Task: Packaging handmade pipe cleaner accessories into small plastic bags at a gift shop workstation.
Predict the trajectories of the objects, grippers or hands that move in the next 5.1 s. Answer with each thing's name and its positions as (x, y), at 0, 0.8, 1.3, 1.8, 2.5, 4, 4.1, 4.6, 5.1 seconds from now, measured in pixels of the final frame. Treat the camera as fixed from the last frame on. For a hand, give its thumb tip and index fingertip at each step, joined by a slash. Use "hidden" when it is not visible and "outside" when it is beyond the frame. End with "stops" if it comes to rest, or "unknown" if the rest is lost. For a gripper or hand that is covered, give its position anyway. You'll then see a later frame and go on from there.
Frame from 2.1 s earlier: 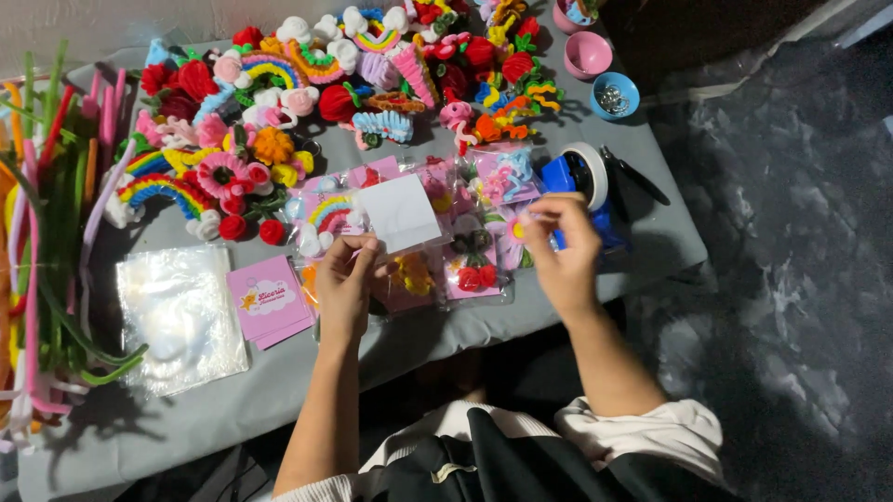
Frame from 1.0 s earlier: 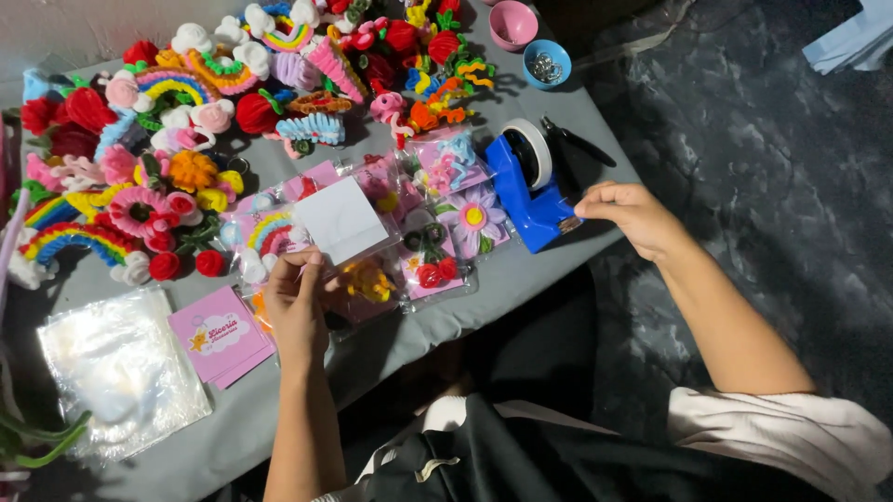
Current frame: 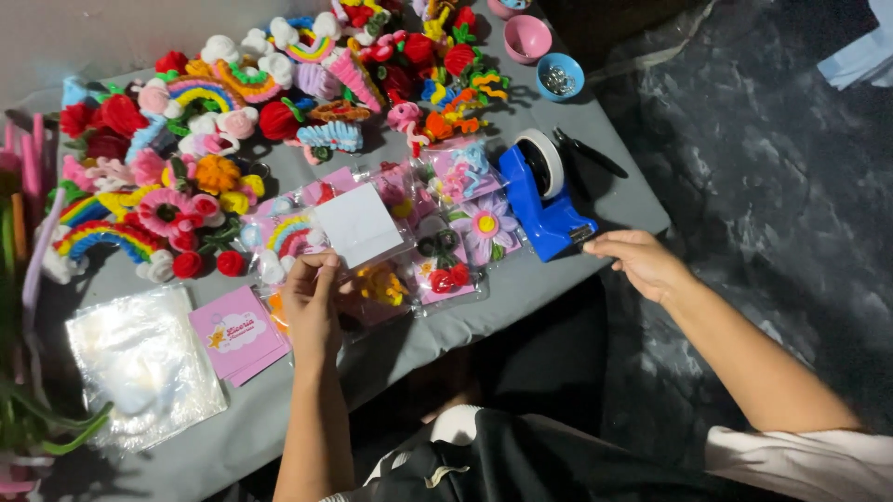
bagged white cone charm with pink card: (359, 226) (353, 230) (351, 232) (354, 233) (339, 238) (311, 207) (311, 208) (314, 208) (322, 198)
left hand: (332, 255)/(335, 262) (329, 258)/(334, 265) (329, 259)/(335, 268) (328, 259)/(334, 268) (292, 248)/(300, 262) (294, 195)/(285, 204) (292, 192)/(282, 209) (294, 194)/(291, 204) (254, 206)/(272, 200)
right hand: (586, 247)/(587, 246) (365, 253)/(365, 244) (361, 246)/(363, 238) (378, 244)/(365, 246) (352, 270)/(339, 207) (330, 233)/(310, 158) (326, 235)/(308, 161) (327, 234)/(310, 163) (355, 191)/(352, 149)

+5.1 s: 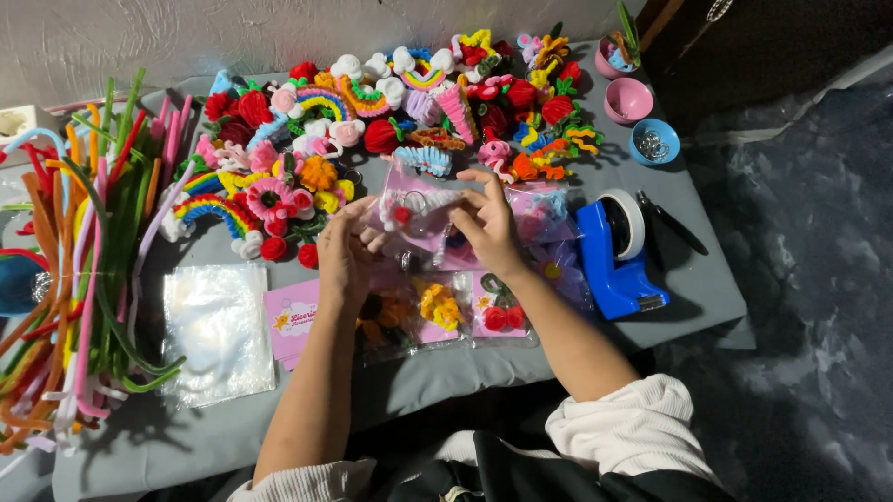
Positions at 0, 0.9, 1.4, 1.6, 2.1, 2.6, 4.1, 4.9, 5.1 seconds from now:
bagged white cone charm with pink card: (419, 212) (412, 237) (414, 234) (489, 183) (571, 274) (560, 282) (556, 276) stops
left hand: (358, 207)/(374, 204) (361, 203)/(381, 224) (349, 196)/(384, 196) (332, 197)/(365, 192) (338, 199)/(370, 194) (339, 197)/(372, 193) (339, 199)/(373, 194) (351, 201)/(377, 195) (348, 217)/(363, 199)
right hand: (450, 212)/(457, 173) (449, 216)/(441, 198) (449, 214)/(444, 200) (537, 197)/(541, 188) (605, 305)/(610, 305) (556, 311)/(570, 287) (497, 332)/(549, 281) (490, 310)/(515, 260) (492, 314)/(518, 262)

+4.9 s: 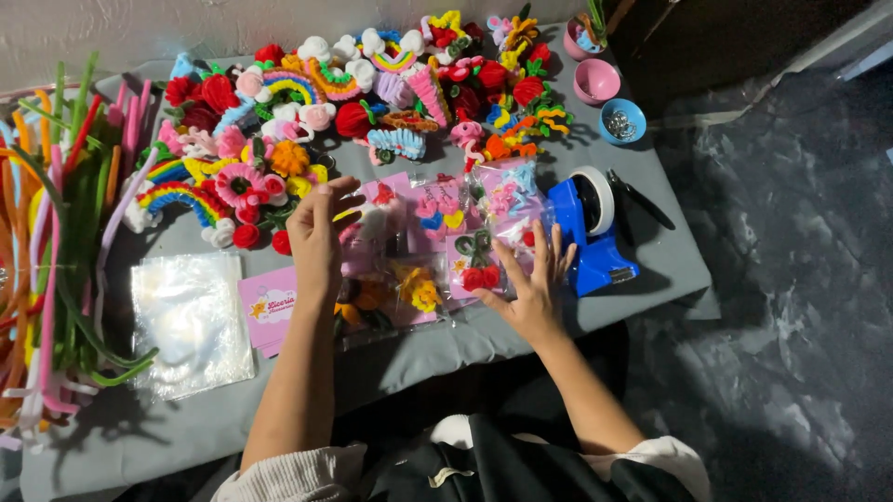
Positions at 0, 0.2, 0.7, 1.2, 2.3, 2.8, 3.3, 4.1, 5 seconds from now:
clear plastic bag: hidden hidden (191, 320) (189, 320) (268, 205) (267, 179) (125, 186) (67, 273) (290, 255)
pink logo card: (271, 305) (271, 305) (271, 305) (271, 305) (271, 305) (271, 305) (271, 305) (273, 307) (335, 130)
left hand: (325, 185)/(351, 179) (322, 200)/(337, 182) (156, 319)/(147, 299) (146, 329)/(120, 314) (245, 176)/(256, 180) (252, 188)/(259, 193) (153, 206)/(159, 211) (83, 301)/(93, 300) (296, 268)/(299, 270)
right hand: (470, 292)/(492, 241) (472, 295)/(496, 242) (492, 302)/(517, 257) (493, 299)/(515, 260) (500, 298)/(519, 258) (493, 170)/(503, 155) (363, 214)/(363, 206) (300, 304)/(294, 272) (428, 120)/(423, 97)

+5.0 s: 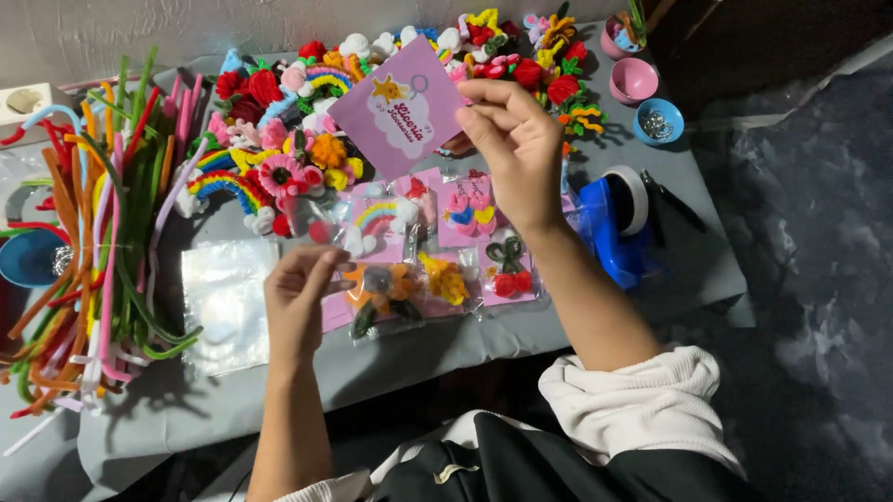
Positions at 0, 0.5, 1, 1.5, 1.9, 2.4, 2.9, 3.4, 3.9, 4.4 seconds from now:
clear plastic bag: (328, 240) (397, 278) (426, 277) (437, 275) (334, 147) (323, 159) (317, 161) (317, 162) (315, 161) (349, 167)
pink logo card: (400, 109) (416, 204) (424, 237) (439, 264) (343, 158) (328, 164) (320, 166) (321, 166) (319, 166) (353, 180)
pink star charm with red cherries: (413, 146) (413, 146) (413, 146) (413, 146) (413, 146) (413, 146) (413, 146) (413, 146) (413, 146) (456, 95)
light blue cone charm: (431, 137) (431, 137) (431, 137) (431, 137) (431, 137) (431, 137) (447, 118) (458, 126) stops
brown pipe cleaner charm with cherries: (443, 116) (443, 116) (443, 116) (443, 116) (443, 116) (442, 105) (453, 81) stops
left hand: (334, 252)/(336, 254) (378, 253)/(383, 256) (408, 244)/(409, 240) (421, 253)/(421, 243) (326, 156)/(322, 147) (312, 169)/(307, 168) (304, 171)/(301, 171) (303, 174)/(299, 174) (300, 175)/(299, 174) (335, 182)/(332, 172)
right hand: (470, 110)/(466, 88) (442, 170)/(426, 161) (439, 214)/(422, 192) (449, 236)/(432, 225) (470, 130)/(469, 103) (439, 161)/(432, 128) (455, 109)/(456, 104) (477, 117)/(476, 114) (431, 132)/(440, 129) (468, 86)/(470, 86)

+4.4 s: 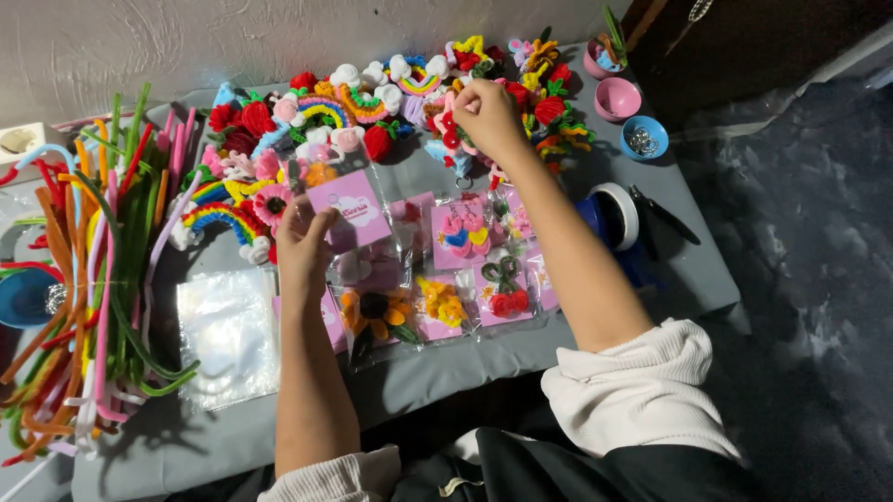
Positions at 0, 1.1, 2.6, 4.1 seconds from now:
pink star charm with red cherries: (446, 123) (407, 209) (414, 224) (414, 220)
left hand: (329, 211)/(326, 201) (388, 206)/(389, 211) (385, 212)/(389, 219) (390, 212)/(396, 219)
right hand: (457, 112)/(460, 112) (436, 188)/(430, 167) (446, 210)/(429, 213) (417, 246)/(416, 241)

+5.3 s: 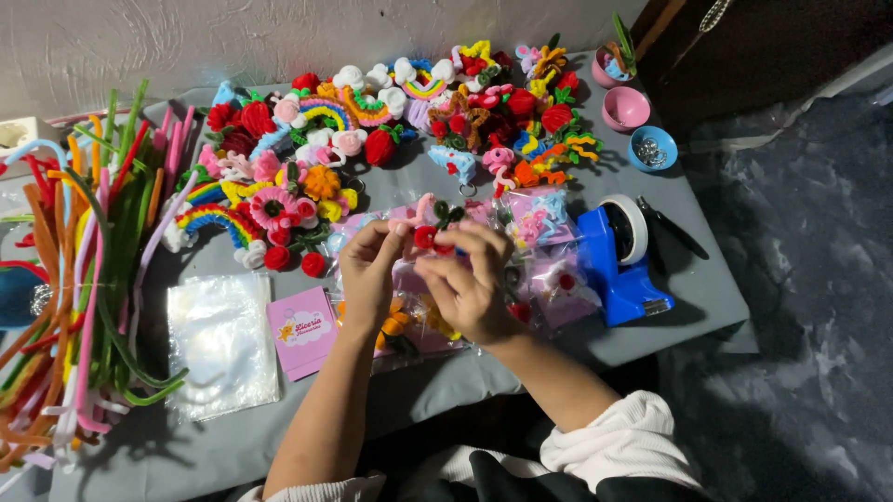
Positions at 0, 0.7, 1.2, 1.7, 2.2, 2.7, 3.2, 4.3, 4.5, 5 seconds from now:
clear plastic bag: hidden hidden (413, 259) (413, 259) (413, 259) (413, 259) (413, 259) (408, 263) (404, 261) (297, 240)
pink logo card: hidden hidden (413, 265) (413, 265) (413, 265) (413, 265) (413, 265) (414, 265) (410, 267) (305, 257)
pink star charm with red cherries: (430, 233) (435, 242) (421, 294) (428, 316) (439, 335) (443, 357) (457, 376) (483, 333) (483, 333) (488, 315)
left hand: (403, 221)/(411, 229) (403, 232)/(411, 239) (384, 292)/(397, 291) (392, 312)/(402, 313) (412, 321)/(416, 326) (417, 350)/(430, 356) (454, 388)/(455, 384) (385, 244)/(369, 228) (384, 243)/(371, 220) (256, 240)/(264, 247)
right hand: (419, 265)/(422, 265) (437, 268)/(467, 270) (525, 281)/(514, 282) (511, 288)/(502, 308) (470, 313)/(471, 299) (472, 338)/(467, 329) (469, 358)/(461, 354) (498, 323)/(499, 297) (500, 322)/(500, 299) (510, 295)/(505, 278)

